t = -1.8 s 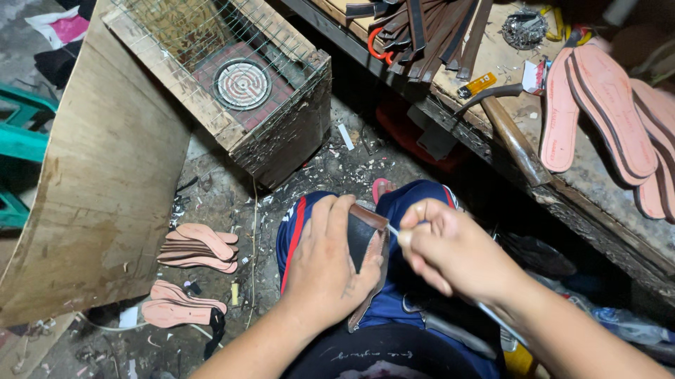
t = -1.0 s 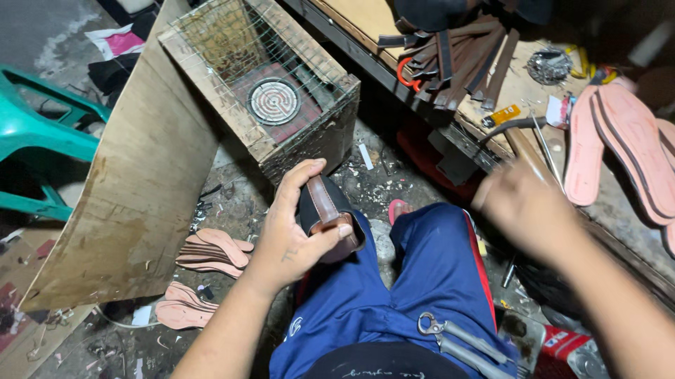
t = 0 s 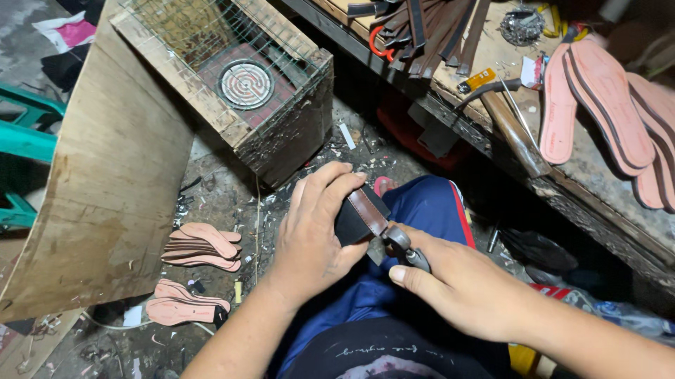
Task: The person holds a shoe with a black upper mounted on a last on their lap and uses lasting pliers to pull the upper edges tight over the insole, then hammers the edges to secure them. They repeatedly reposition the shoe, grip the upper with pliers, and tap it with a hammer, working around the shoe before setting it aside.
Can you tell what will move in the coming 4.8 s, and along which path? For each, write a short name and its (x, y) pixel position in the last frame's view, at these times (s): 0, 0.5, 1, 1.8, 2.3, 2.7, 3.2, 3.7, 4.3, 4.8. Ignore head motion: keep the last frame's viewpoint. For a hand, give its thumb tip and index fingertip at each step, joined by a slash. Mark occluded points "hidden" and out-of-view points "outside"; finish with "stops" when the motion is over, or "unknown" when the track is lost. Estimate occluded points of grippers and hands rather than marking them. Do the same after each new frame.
black shoe on a last: (360, 216) (346, 182) (311, 166) (343, 209) (331, 167) (359, 171) (320, 171) (337, 197) (340, 211) (344, 246)
grey-handled lasting pliers: (411, 256) (394, 212) (343, 176) (423, 261) (382, 198) (393, 195) (384, 190) (386, 216) (400, 193) (389, 213)
left hand: (366, 240)/(358, 176) (356, 203)/(341, 140) (317, 168)/(301, 115) (351, 228)/(348, 173) (339, 166)/(320, 111) (366, 192)/(352, 127) (322, 162)/(311, 111) (349, 218)/(335, 155) (330, 253)/(297, 200) (337, 226)/(348, 201)
right hand: (394, 274)/(380, 238) (379, 227)/(378, 200) (329, 180)/(343, 160) (406, 251)/(388, 252) (371, 208)/(375, 181) (382, 203)/(394, 186) (363, 200)/(385, 195) (370, 220)/(374, 199) (373, 217)/(371, 193) (360, 259)/(355, 191)

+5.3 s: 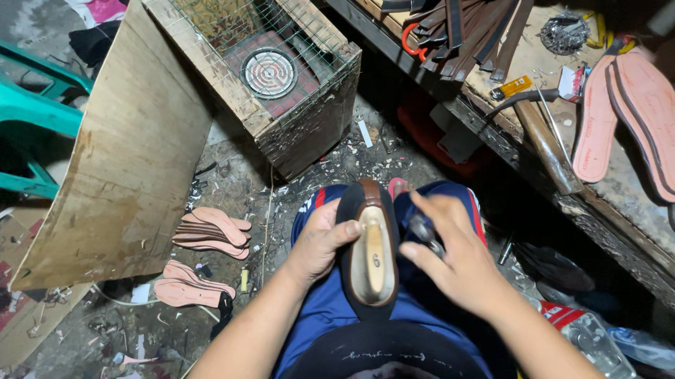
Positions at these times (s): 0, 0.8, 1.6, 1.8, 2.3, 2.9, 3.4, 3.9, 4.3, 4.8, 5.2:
black shoe on a last: (369, 251) (406, 294) (380, 261) (380, 260) (364, 270) (361, 264) (372, 237) (390, 222) (383, 220) stops
grey-handled lasting pliers: (425, 235) hidden hidden hidden hidden hidden (457, 321) (457, 321) (457, 321) (463, 315) (383, 270)
left hand: (358, 225)/(374, 207) (421, 311)/(421, 280) (378, 248)/(388, 238) (381, 255)/(385, 229) (360, 241)/(365, 215) (357, 231)/(360, 211) (322, 239)/(319, 235) (353, 233)/(350, 206) (358, 233)/(354, 208) (344, 245)/(351, 216) (343, 249)/(353, 226)
right hand: (409, 255)/(419, 200) (426, 267)/(419, 270) (413, 263)/(412, 219) (379, 292)/(394, 209) (362, 265)/(358, 215) (362, 259)/(362, 201) (422, 275)/(405, 226) (433, 267)/(442, 233) (409, 219)/(413, 207) (449, 320)/(463, 287) (382, 285)/(382, 246)

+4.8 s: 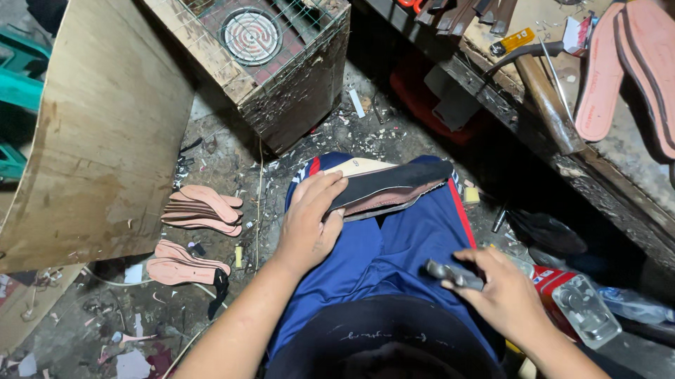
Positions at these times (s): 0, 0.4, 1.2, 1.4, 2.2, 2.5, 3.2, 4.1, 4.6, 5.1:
black shoe on a last: (380, 187) (375, 187) (374, 184) (381, 181) (386, 184) (389, 180) (392, 180) (394, 181) (397, 184) (384, 191)
grey-handled lasting pliers: (460, 277) (378, 234) (366, 221) (368, 221) (407, 215) (399, 211) (428, 201) (429, 205) (468, 292) (468, 292)
wooden-handled cobbler's hammer: (542, 95) (542, 95) (542, 95) (542, 95) (542, 95) (542, 95) (542, 95) (542, 95) (542, 95) (565, 83)
left hand: (337, 214)/(343, 183) (336, 218)/(345, 194) (342, 217)/(345, 181) (356, 201)/(358, 170) (363, 209)/(370, 173) (378, 195)/(376, 161) (383, 194)/(380, 161) (401, 179)/(391, 164) (411, 178)/(387, 171) (372, 213)/(371, 172)
right hand: (444, 285)/(458, 252) (377, 253)/(376, 215) (377, 242)/(382, 226) (379, 243)/(383, 227) (420, 232)/(423, 222) (413, 231)/(415, 218) (427, 216)/(434, 198) (415, 223)/(417, 214) (482, 202)/(497, 167) (548, 92)/(569, 75)

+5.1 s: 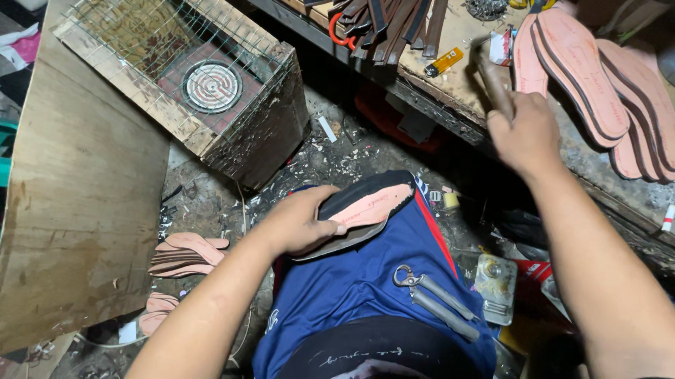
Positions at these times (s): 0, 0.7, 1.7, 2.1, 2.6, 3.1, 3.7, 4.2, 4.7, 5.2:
black shoe on a last: (353, 212) (353, 202) (356, 199) (357, 211) (369, 183) (323, 229) (348, 217) (352, 221) (347, 215) (355, 214)
grey-handled lasting pliers: (436, 300) (436, 300) (436, 300) (436, 300) (436, 300) (413, 286) (411, 242) (405, 231) (390, 217) (395, 228)
wooden-handled cobbler's hammer: (496, 86) (499, 126) (370, 203) (424, 146) (486, 85) (505, 97) stops
left hand: (344, 234)/(339, 194) (316, 219)/(299, 193) (320, 215)/(315, 191) (326, 240)/(314, 210) (374, 172)/(354, 130) (280, 234)/(256, 206) (365, 222)/(358, 189) (368, 241)/(374, 210) (364, 219)/(357, 192) (376, 226)/(367, 191)
right hand: (484, 97)/(499, 78) (481, 152)/(477, 130) (372, 228)/(379, 209) (430, 179)/(448, 157) (493, 99)/(509, 68) (408, 301)/(421, 261) (412, 250)/(421, 236) (414, 244)/(425, 236) (389, 220)/(399, 209) (402, 248)/(411, 238)

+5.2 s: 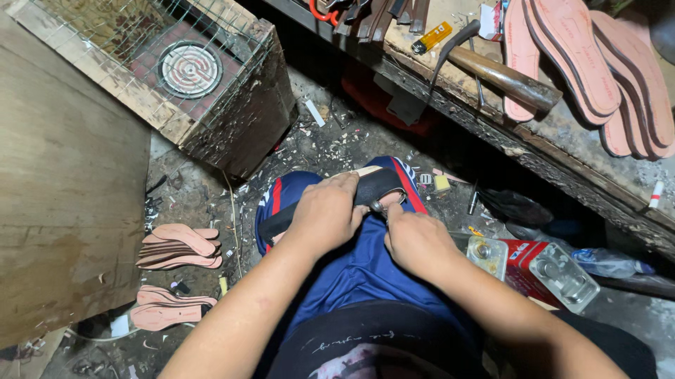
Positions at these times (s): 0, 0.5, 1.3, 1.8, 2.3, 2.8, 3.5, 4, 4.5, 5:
black shoe on a last: (343, 198) (343, 196) (337, 201) (334, 201) (338, 204) (338, 205) (354, 190) (336, 204) (330, 267) (309, 288)
grey-handled lasting pliers: (382, 211) (382, 208) (389, 206) (385, 207) (394, 218) (391, 214) (395, 221) (426, 226) (378, 298) (322, 334)
left hand: (363, 209)/(354, 174) (364, 208)/(365, 168) (353, 211)/(371, 174) (359, 210)/(370, 173) (356, 212)/(372, 174) (357, 217)/(372, 178) (374, 195)/(355, 172) (329, 225)/(324, 185) (306, 266)/(283, 246) (311, 279)/(251, 249)
right hand: (391, 231)/(399, 220) (392, 228)/(398, 217) (389, 219)/(405, 210) (401, 220)/(405, 209) (402, 235)/(408, 212) (403, 231)/(408, 218) (406, 239)/(401, 215) (417, 230)/(417, 213) (385, 287)/(370, 248) (362, 334)/(356, 280)

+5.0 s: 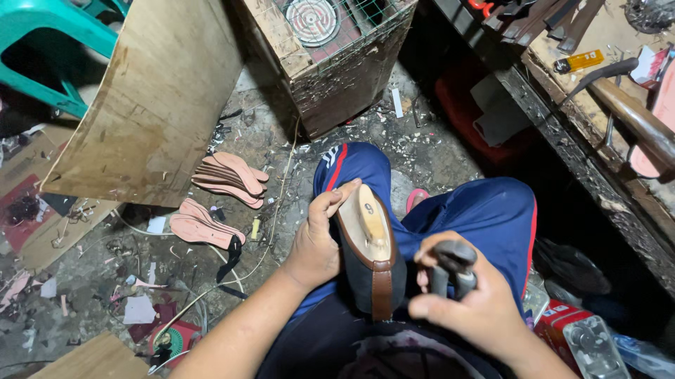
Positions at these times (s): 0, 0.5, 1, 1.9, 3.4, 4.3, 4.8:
black shoe on a last: (370, 251) (437, 162) (416, 176) (410, 180) (413, 186) (405, 179) (411, 180)
grey-handled lasting pliers: (451, 271) (526, 245) (408, 230) (408, 219) (388, 227) (392, 211) (394, 219)
left hand: (370, 245)/(337, 194) (388, 188)/(390, 150) (389, 189)/(391, 163) (379, 215)/(392, 166) (383, 211)/(395, 187) (371, 188)/(386, 174) (384, 196)/(396, 168)
right hand: (413, 308)/(422, 259) (480, 254)/(499, 219) (402, 224)/(395, 227) (409, 241)/(418, 212) (399, 253)/(406, 242) (393, 232)/(403, 221) (408, 240)/(414, 223)

